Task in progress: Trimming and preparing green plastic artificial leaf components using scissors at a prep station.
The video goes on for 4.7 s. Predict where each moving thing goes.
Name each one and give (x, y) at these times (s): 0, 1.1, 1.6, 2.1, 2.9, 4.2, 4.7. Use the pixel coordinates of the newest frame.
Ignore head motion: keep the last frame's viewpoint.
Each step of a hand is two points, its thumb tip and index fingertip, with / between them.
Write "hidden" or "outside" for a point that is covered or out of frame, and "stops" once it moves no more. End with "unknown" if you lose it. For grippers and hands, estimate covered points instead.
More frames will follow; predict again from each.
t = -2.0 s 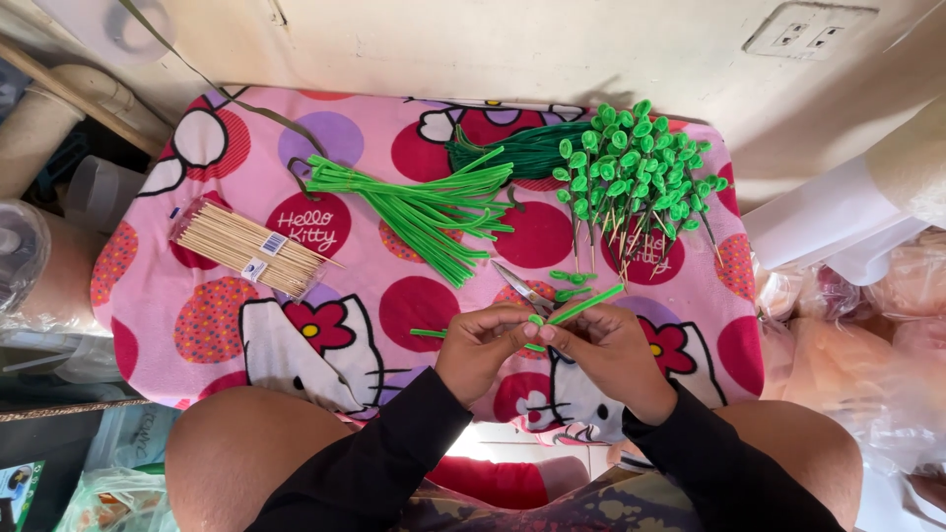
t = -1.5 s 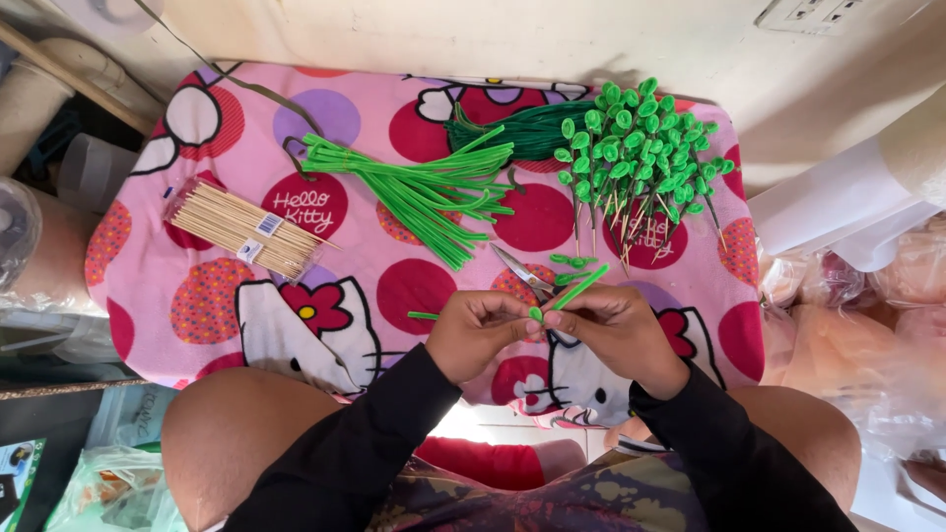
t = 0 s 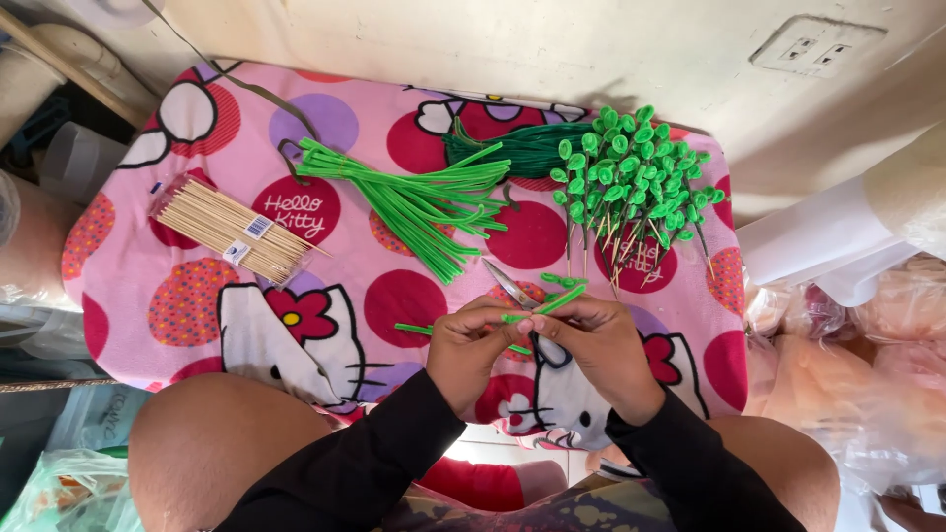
green pipe cleaner: (541, 309) (532, 344) (530, 335) (528, 327) (520, 329) (523, 320) (516, 338)
left hand: (535, 325)/(530, 313) (509, 355)/(511, 363) (518, 341)/(526, 345) (518, 330)/(521, 328) (522, 332)/(524, 334) (521, 327)/(525, 325) (531, 340)/(534, 338)
right hand: (528, 322)/(533, 316) (531, 350)/(532, 352) (539, 342)/(536, 343) (542, 327)/(527, 323) (539, 329)/(523, 330) (532, 324)/(532, 302) (540, 333)/(549, 356)

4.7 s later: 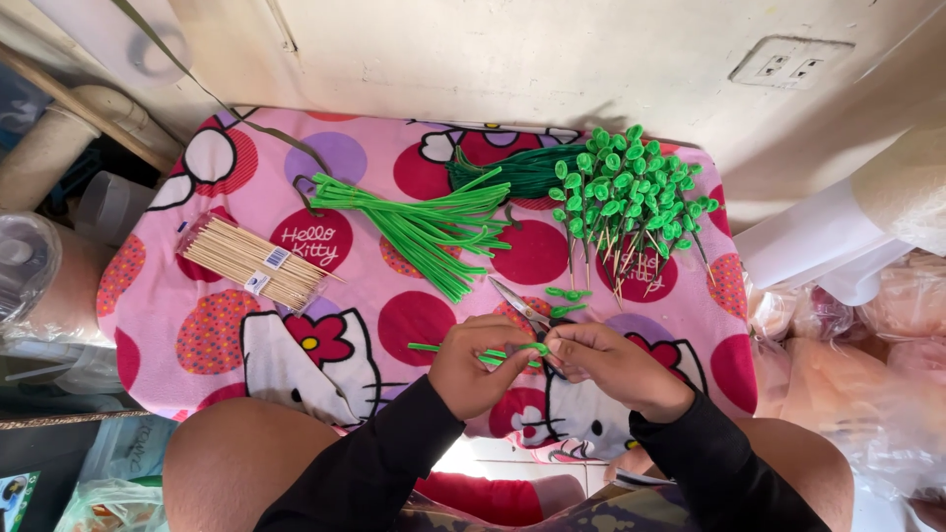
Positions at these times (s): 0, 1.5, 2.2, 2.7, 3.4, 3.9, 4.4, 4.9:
green pipe cleaner: (523, 349) (510, 316) (510, 335) (552, 350) (528, 388) (541, 397) (531, 344) (526, 334)
left hand: (537, 350)/(540, 348) (615, 501)/(599, 528) (477, 350)/(509, 326) (526, 373)/(530, 367) (536, 370)/(538, 363) (536, 371)/(538, 366) (515, 334)/(520, 332) (517, 327)/(517, 325)
right hand: (546, 344)/(556, 365) (543, 331)/(534, 324) (543, 332)/(537, 322) (529, 365)/(526, 357) (540, 347)/(537, 347) (533, 355)/(532, 351) (533, 339)/(530, 338) (533, 338)/(526, 335)

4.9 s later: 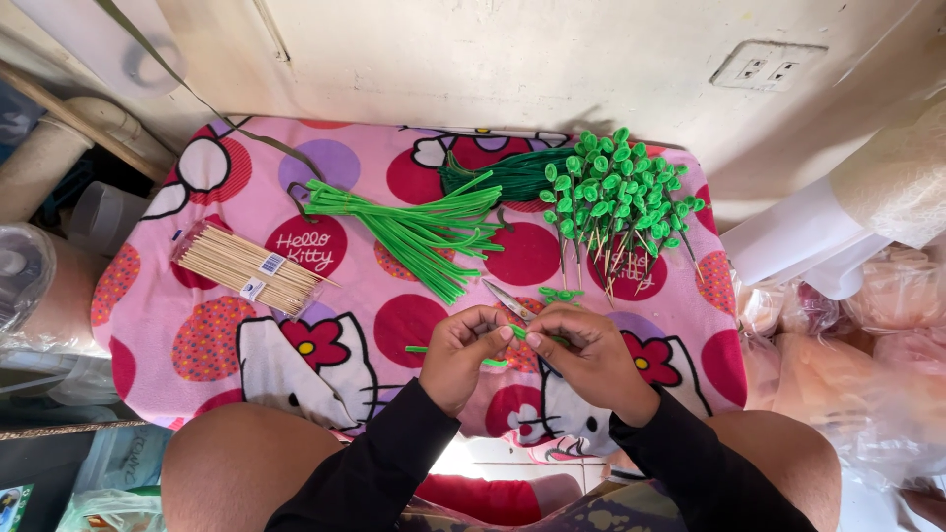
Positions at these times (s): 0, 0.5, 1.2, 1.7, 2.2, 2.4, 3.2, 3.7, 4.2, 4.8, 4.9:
green pipe cleaner: (522, 334) (534, 339) (533, 346) (526, 334) (529, 320) (520, 315) (527, 331) (545, 311) (535, 332) (539, 328) (545, 318)
left hand: (513, 328)/(513, 326) (510, 327)/(513, 320) (515, 342)/(524, 340) (509, 336)/(512, 332) (512, 342)/(518, 339) (517, 341)/(520, 335) (513, 354)/(514, 354) (535, 345)/(531, 326) (528, 362)/(527, 358) (519, 349)/(523, 349) (520, 339)/(521, 339)

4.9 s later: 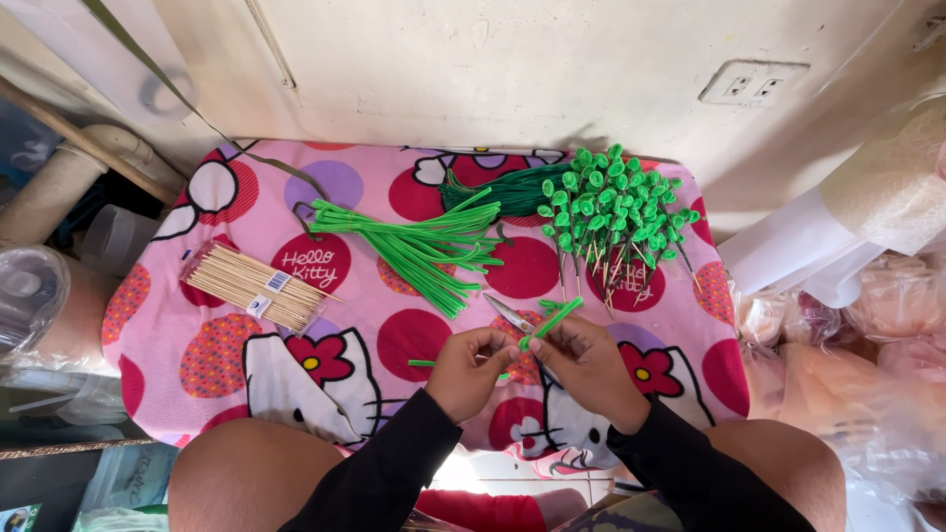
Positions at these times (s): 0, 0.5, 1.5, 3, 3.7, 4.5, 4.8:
green pipe cleaner: (542, 330) (543, 337) (541, 348) (525, 336) stops
left hand: (519, 351)/(520, 351) (534, 356)/(530, 331) (525, 360)/(523, 357) (517, 347)/(520, 343) (525, 363)/(529, 364) (513, 351)/(519, 350) (514, 353)/(521, 353)

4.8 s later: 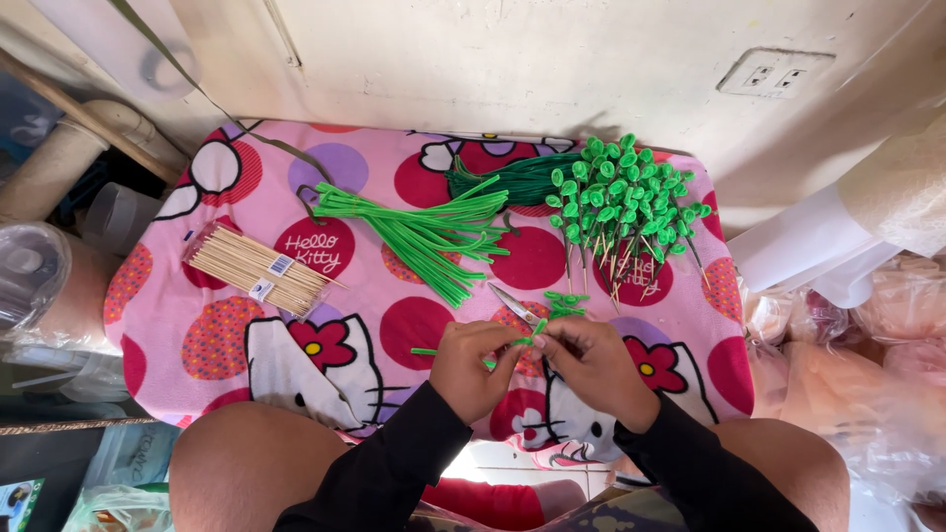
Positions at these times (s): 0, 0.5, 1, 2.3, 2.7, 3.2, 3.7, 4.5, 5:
green pipe cleaner: (531, 337) (521, 333) (538, 358) (535, 358) (532, 347) (533, 356) (539, 328) (587, 316) (587, 316)
green pipe cleaner: (429, 352) (429, 352) (429, 352) (429, 352) (429, 352) (429, 352) (429, 352) (493, 362) (497, 389)
left hand: (520, 347)/(528, 347) (524, 344)/(530, 341) (537, 357)/(543, 354) (535, 364)/(537, 361) (536, 357)/(534, 371) (520, 360)/(525, 361) (517, 333)/(525, 329) (504, 338)/(516, 337) (513, 363)/(521, 355)
right hand: (541, 340)/(537, 347) (537, 343)/(525, 337) (544, 363)/(558, 371) (545, 364)/(558, 377) (548, 355)/(543, 338) (538, 365)/(536, 376) (564, 337)/(563, 341) (511, 367)/(509, 361) (526, 347)/(527, 350)

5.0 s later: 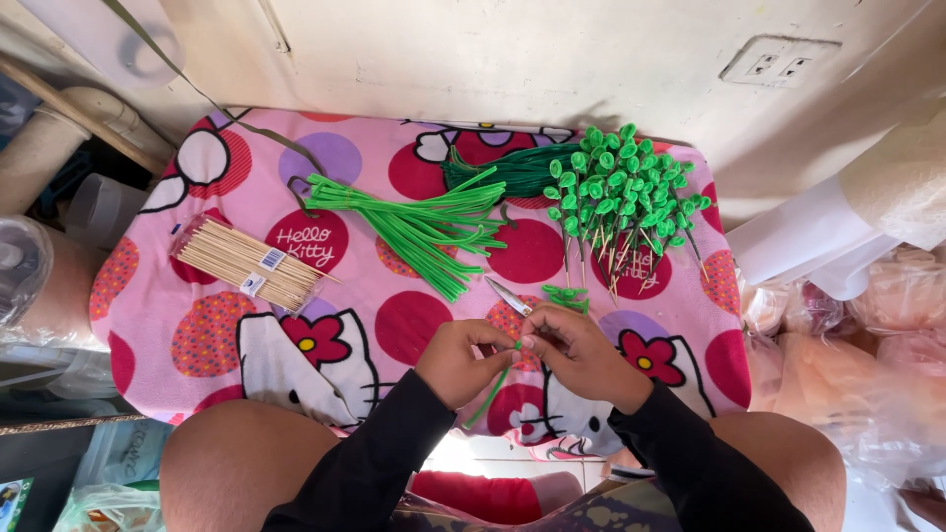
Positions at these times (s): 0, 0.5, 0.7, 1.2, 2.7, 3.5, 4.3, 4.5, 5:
green pipe cleaner: (495, 387) (515, 386) (519, 378) (517, 327) (551, 345) (531, 336) (549, 348) stops
left hand: (511, 358)/(519, 350) (513, 363)/(517, 360) (509, 354)/(515, 354) (509, 327)/(514, 325) (520, 355)/(514, 368) (525, 340)/(525, 341) (541, 353)/(545, 339) (541, 360)/(544, 345) (535, 355)/(536, 337)
right hand: (524, 342)/(525, 345) (518, 345)/(520, 348) (521, 337)/(522, 342) (517, 333)/(514, 337) (534, 350)/(533, 353) (540, 336)/(536, 343) (547, 346)/(542, 356) (544, 349)/(541, 360) (549, 351)/(549, 358)

